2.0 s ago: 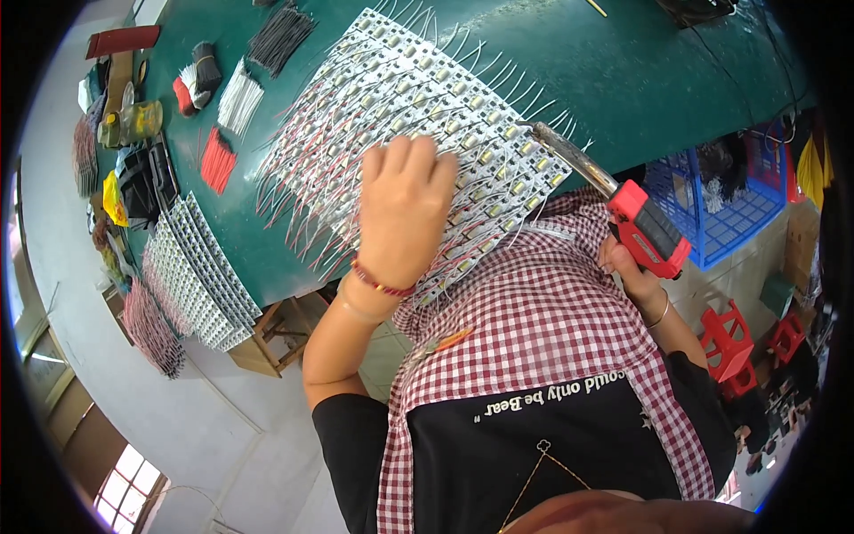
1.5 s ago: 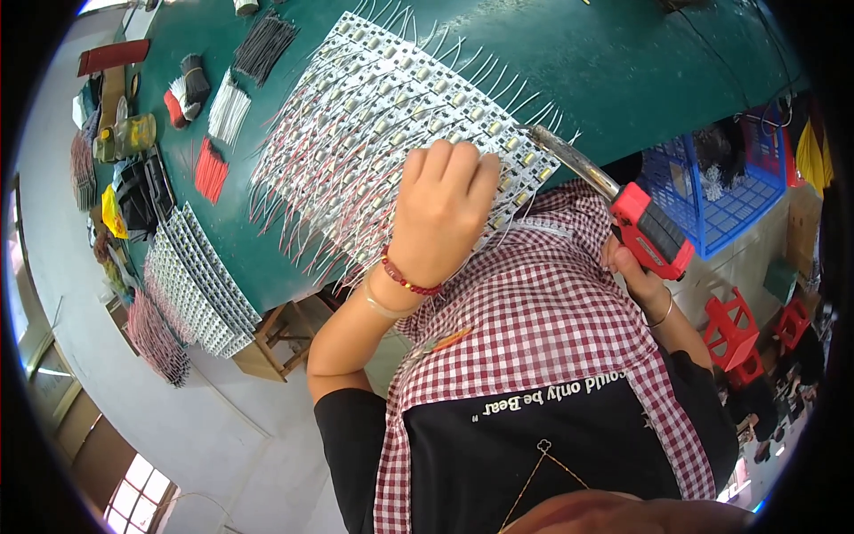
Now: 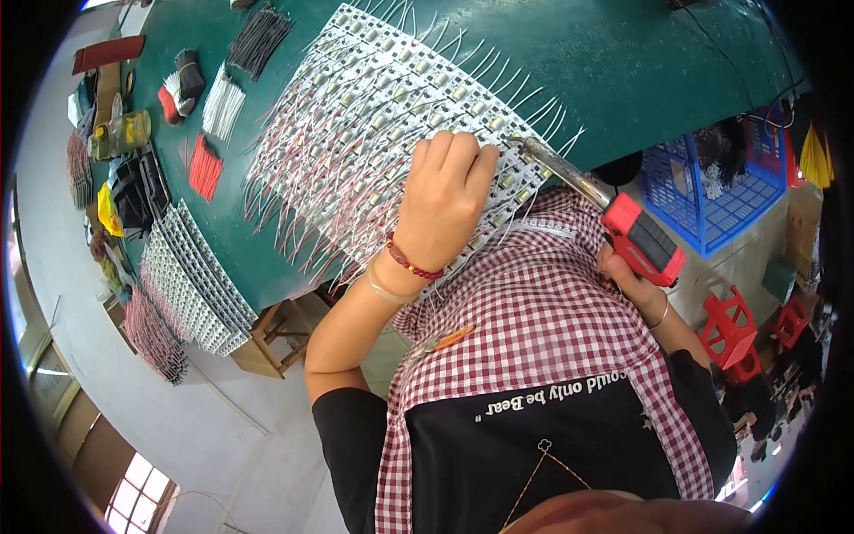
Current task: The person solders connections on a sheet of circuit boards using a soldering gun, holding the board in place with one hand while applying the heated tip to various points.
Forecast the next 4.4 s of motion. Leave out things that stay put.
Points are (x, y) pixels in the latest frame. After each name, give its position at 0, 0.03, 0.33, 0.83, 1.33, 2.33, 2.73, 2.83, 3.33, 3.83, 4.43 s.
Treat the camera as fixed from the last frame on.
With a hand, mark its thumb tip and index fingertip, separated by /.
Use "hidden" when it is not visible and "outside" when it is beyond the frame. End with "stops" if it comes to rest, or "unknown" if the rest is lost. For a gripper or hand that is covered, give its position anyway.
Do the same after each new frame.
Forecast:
left hand: (483, 172)/(490, 149) (482, 172)/(490, 149) (485, 177)/(492, 154) (478, 174)/(484, 149) (497, 187)/(503, 165) unknown

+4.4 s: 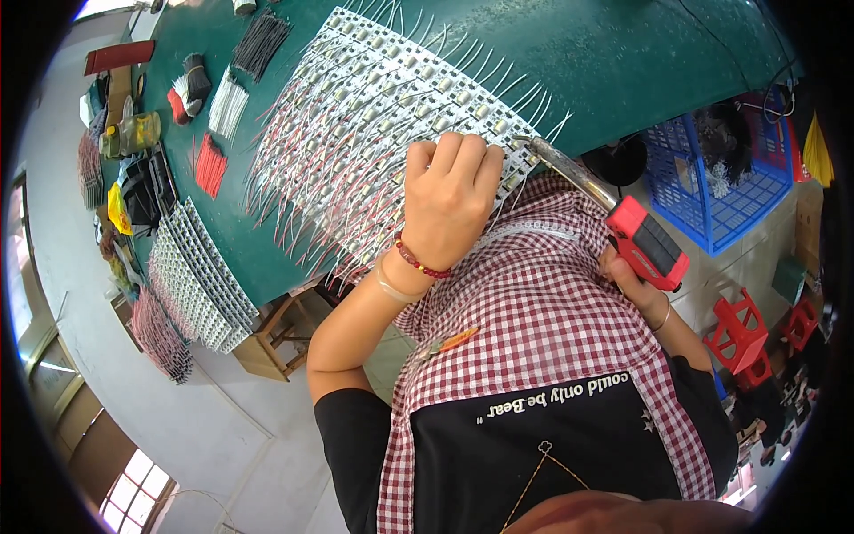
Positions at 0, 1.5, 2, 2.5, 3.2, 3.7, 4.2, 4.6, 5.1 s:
red soldering gun: (634, 230) (630, 241) (638, 240) (633, 242) (642, 247) (775, 165) (782, 73) (672, 234) (633, 235)
left hand: (481, 166)/(497, 151) (496, 174)/(505, 163) (498, 183)/(502, 166) (498, 175)/(508, 162) (498, 178)/(507, 163) (489, 180)/(499, 164) (487, 188)/(501, 171) (491, 175)/(501, 164) (493, 179)/(504, 165)
right hand: (602, 266)/(600, 259) (603, 277)/(603, 272) (606, 273)/(605, 271) (603, 274)/(604, 266) (606, 275)/(604, 274) (749, 173)/(744, 136) (750, 60)/(747, 46) (646, 257)/(646, 216) (604, 267)/(603, 264)

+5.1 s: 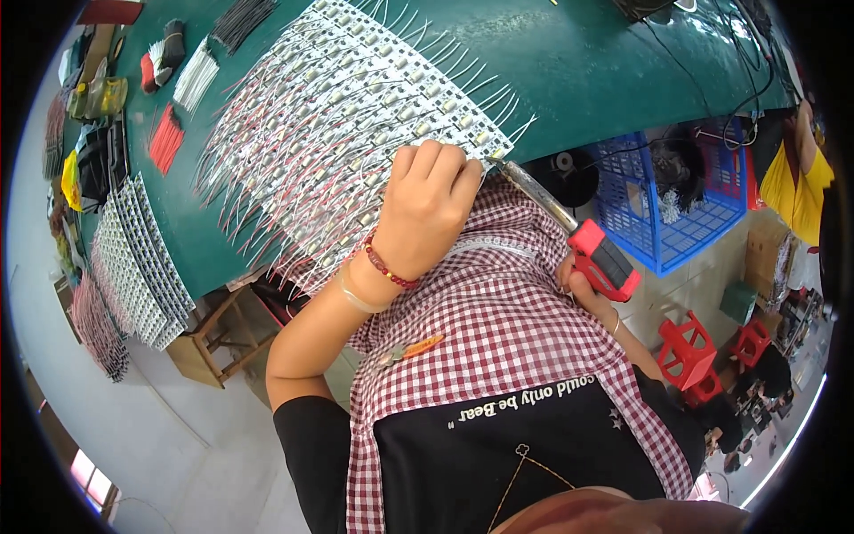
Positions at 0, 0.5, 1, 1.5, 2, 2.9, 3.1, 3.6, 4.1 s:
red soldering gun: (592, 250) (595, 253) (616, 249) (651, 198) (658, 103) (704, 31) (697, 2) outside outside
left hand: (462, 180)/(477, 166) (465, 181)/(479, 168) (465, 184)/(479, 170) (438, 196)/(452, 181) (240, 177)/(238, 167) (214, 81)/(211, 73) (209, 85)/(210, 75) (193, 77)/(201, 71) (201, 71)/(208, 56)
right hand: (562, 279)/(560, 278) (559, 280)/(558, 274) (587, 277)/(579, 249) (629, 225)/(612, 186) (648, 140)/(616, 104) (698, 70)/(650, 30) (693, 39)/(642, 2) (678, 9)/outside outside

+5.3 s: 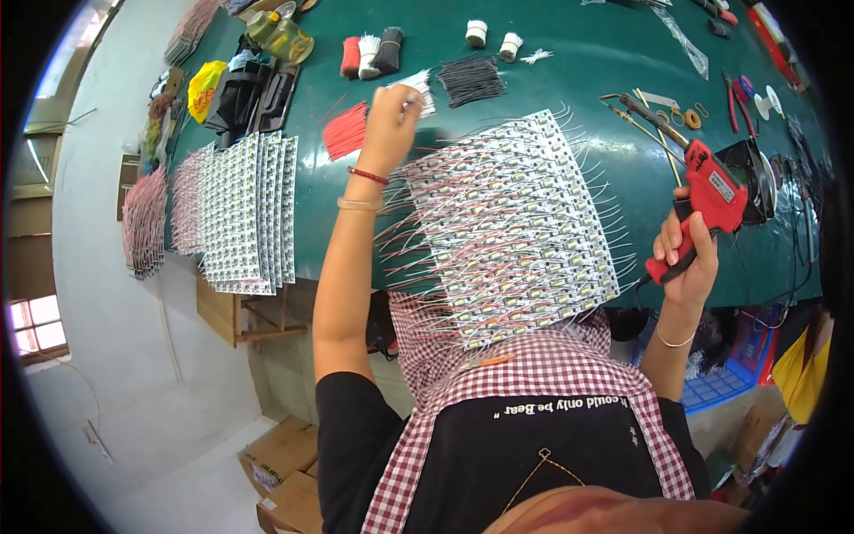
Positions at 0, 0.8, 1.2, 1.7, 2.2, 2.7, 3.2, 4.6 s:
red soldering gun: hidden (680, 146) (590, 137) (622, 136) (641, 147) (630, 160) (630, 169) (650, 196)
small bunch of white wires: (407, 103) (486, 122) (560, 189) (544, 176) (534, 126) (537, 131) (541, 131) hidden
left hand: (426, 107)/(424, 104) (480, 124)/(491, 119) (558, 194)/(561, 199) (539, 182)/(537, 181) (516, 137)/(528, 132) (517, 139)/(532, 134) (521, 140)/(536, 135) (537, 168)/(548, 158)

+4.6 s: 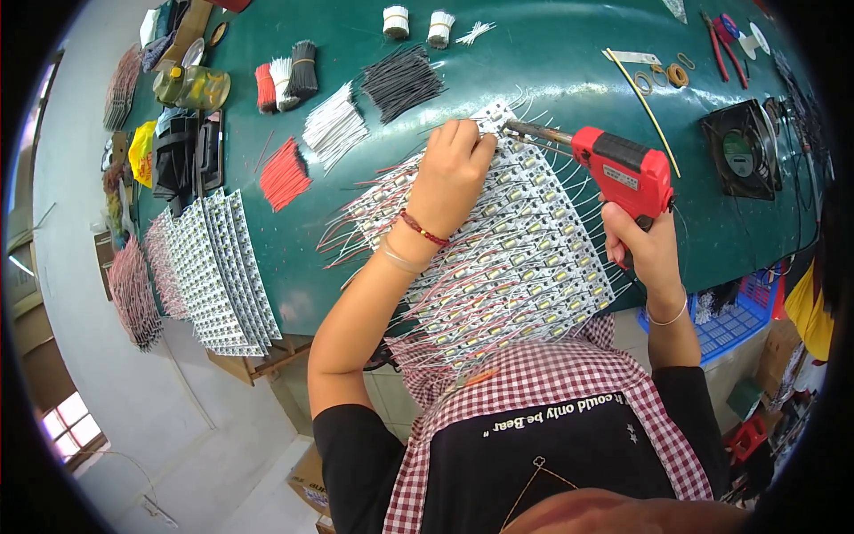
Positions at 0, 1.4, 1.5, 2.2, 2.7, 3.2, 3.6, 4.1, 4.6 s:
red soldering gun: (614, 164) (628, 175) (636, 185) (618, 200) (628, 200) (631, 201) (648, 205) (638, 222) (637, 221)
left hand: (479, 156)/(489, 143) (479, 154)/(493, 144) (474, 153)/(489, 140) (498, 176)/(506, 161) (494, 172)/(511, 161) (497, 174)/(512, 161) (501, 174)/(508, 163) (512, 189)/(528, 176) (506, 187)/(521, 174)
right hand: (603, 205)/(602, 199) (615, 220)/(615, 217) (621, 227)/(620, 227) (606, 243)/(609, 240) (612, 243)/(616, 238) (615, 242)/(618, 243) (634, 247)/(626, 227) (623, 261)/(623, 268) (623, 261)/(624, 265)

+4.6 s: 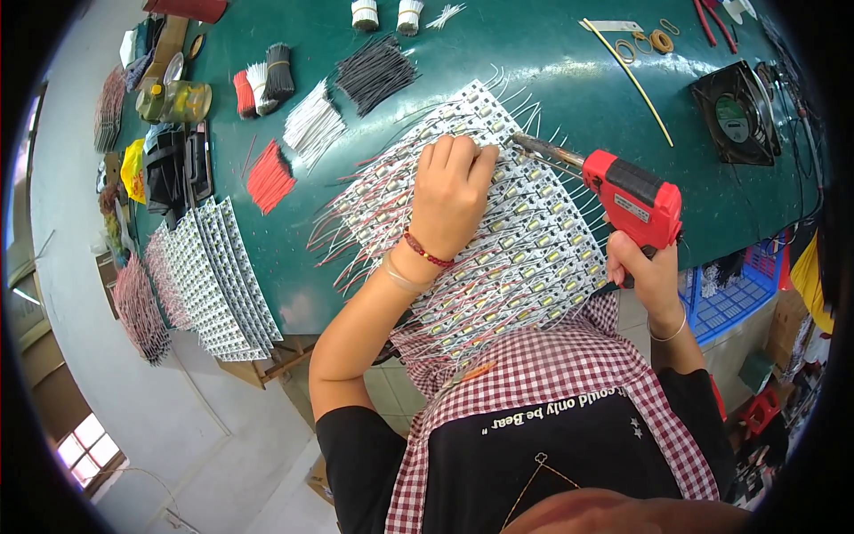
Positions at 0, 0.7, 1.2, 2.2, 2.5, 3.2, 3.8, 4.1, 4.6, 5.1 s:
red soldering gun: (622, 190) (621, 190) (639, 186) (627, 216) (623, 220) (629, 223) (624, 221) (629, 221) (639, 239) (624, 246)
left hand: (479, 165)/(493, 151) (479, 168)/(495, 153) (482, 165)/(496, 154) (490, 183)/(506, 168) (489, 181)/(505, 168) (491, 178)/(504, 169) (493, 179)/(503, 168) (492, 178)/(503, 168) (500, 191)/(514, 177) (504, 194)/(515, 180)
right hand: (611, 233)/(612, 238) (605, 236)/(607, 229) (621, 230)/(622, 237) (615, 254)/(608, 243) (605, 263)/(606, 253) (602, 272)/(608, 254) (602, 267)/(607, 250) (615, 258)/(608, 248) (618, 274)/(614, 263) (610, 278)/(609, 284)

